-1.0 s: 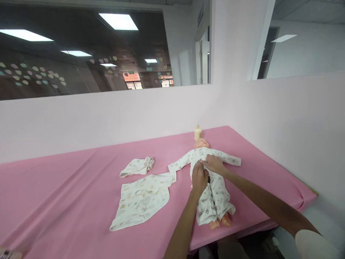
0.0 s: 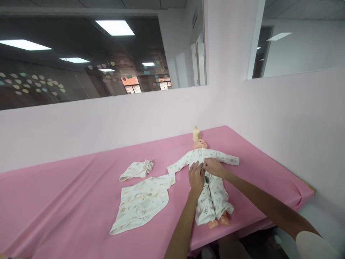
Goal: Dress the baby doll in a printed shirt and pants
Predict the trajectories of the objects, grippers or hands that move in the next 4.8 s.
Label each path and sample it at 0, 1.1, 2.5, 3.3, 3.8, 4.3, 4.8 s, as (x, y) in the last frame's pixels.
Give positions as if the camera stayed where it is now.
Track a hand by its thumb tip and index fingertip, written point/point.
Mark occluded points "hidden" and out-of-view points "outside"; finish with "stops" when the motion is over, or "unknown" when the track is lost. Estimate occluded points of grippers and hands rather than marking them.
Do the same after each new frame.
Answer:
green-print baby shirt: (203, 157) (204, 155) (204, 158) (206, 157) (208, 160) (218, 161) (229, 161)
left hand: (202, 169)/(203, 164) (184, 159)/(185, 158) (171, 169)/(171, 167) (170, 169)/(170, 167) (170, 169)/(171, 168) (185, 151)/(186, 150) (213, 157)/(213, 155)
right hand: (206, 164)/(206, 166) (212, 154)/(211, 151) (187, 161)/(183, 158) (186, 157)/(182, 152) (188, 165)/(186, 156) (233, 156)/(235, 162) (261, 152)/(260, 154)

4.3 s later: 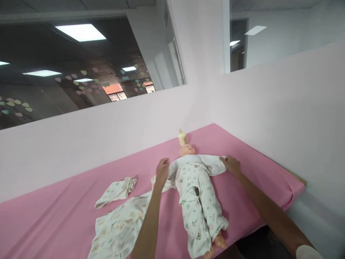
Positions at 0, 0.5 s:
green-print baby shirt: (208, 165) (219, 162)
left hand: (168, 162)/(170, 160) (200, 161)/(201, 159)
right hand: (222, 157)/(225, 163) (249, 148)/(249, 150)

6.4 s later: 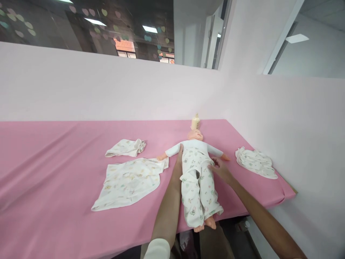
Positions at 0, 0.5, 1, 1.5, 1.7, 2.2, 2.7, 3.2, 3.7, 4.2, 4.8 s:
green-print baby pants: (198, 187) (198, 187) (198, 188) (199, 191) (199, 192) (201, 193) (202, 204) (203, 205) (206, 214) (209, 236) outside
right hand: (208, 166)/(209, 159) (207, 178)/(210, 166) (209, 178)/(212, 165) (208, 178)/(209, 168) (208, 178)/(209, 168) (212, 201)/(211, 173) (216, 232)/(213, 189) (213, 228)/(211, 198) (215, 222)/(214, 207) (231, 247)/(217, 213) (250, 256)/(235, 239)

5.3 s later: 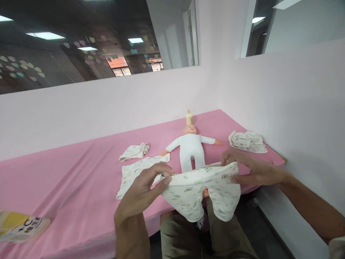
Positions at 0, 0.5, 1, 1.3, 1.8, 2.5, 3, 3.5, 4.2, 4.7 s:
green-print baby pants: (203, 188) (203, 194) (198, 169) (205, 170) (208, 197) (211, 189) (222, 187) (216, 189) (197, 225) (198, 197)
left hand: (170, 177)/(170, 178) (167, 164)/(160, 172) (169, 144)/(168, 149) (179, 140)/(179, 138) (209, 167)/(211, 169) (197, 169)/(187, 150) (220, 207)/(220, 189) (209, 193)/(201, 172) (189, 212)/(188, 214) (199, 188)/(189, 176)
right hand: (231, 181)/(223, 170) (237, 178)/(225, 161) (231, 149)/(236, 148) (228, 139)/(234, 141) (206, 175)/(207, 167) (217, 165)/(210, 157) (223, 134)/(226, 131) (224, 134)/(228, 132) (216, 202)/(190, 204) (203, 222)/(199, 191)

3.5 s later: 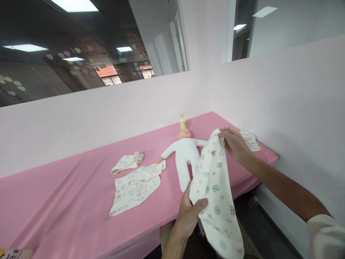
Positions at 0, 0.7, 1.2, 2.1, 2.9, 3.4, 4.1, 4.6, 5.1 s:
green-print baby pants: (215, 193) (198, 233) (197, 203) (216, 130) stops
yellow-print baby shirt: (135, 186) (135, 186) (135, 186) (135, 186) (136, 188) (121, 187) (157, 187) (165, 187) (163, 196)
left hand: (207, 198)/(199, 177) (187, 221)/(187, 223) (197, 194)/(187, 182) (174, 206)/(175, 200) (150, 174)/(144, 171) (109, 177)/(112, 182) (131, 180)/(129, 170) (124, 186)/(131, 181) (107, 207)/(121, 200)
right hand: (218, 136)/(222, 134) (215, 207)/(189, 212) (204, 229)/(198, 197) (214, 141)/(214, 141) (213, 147)/(214, 148) (213, 146)/(214, 146) (189, 165)/(191, 170) (210, 168)/(213, 172) (181, 181)/(177, 175)

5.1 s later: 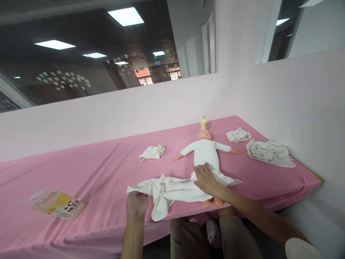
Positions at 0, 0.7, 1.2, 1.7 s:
yellow-print baby shirt: (180, 189) (192, 185) (193, 236) (172, 187)
left hand: (135, 187)/(145, 183) (168, 177)/(172, 172) (128, 231)/(128, 222) (151, 167)/(149, 171)
right hand: (197, 180)/(194, 173) (218, 169)/(217, 170) (246, 203)/(255, 204) (192, 152)/(190, 154)

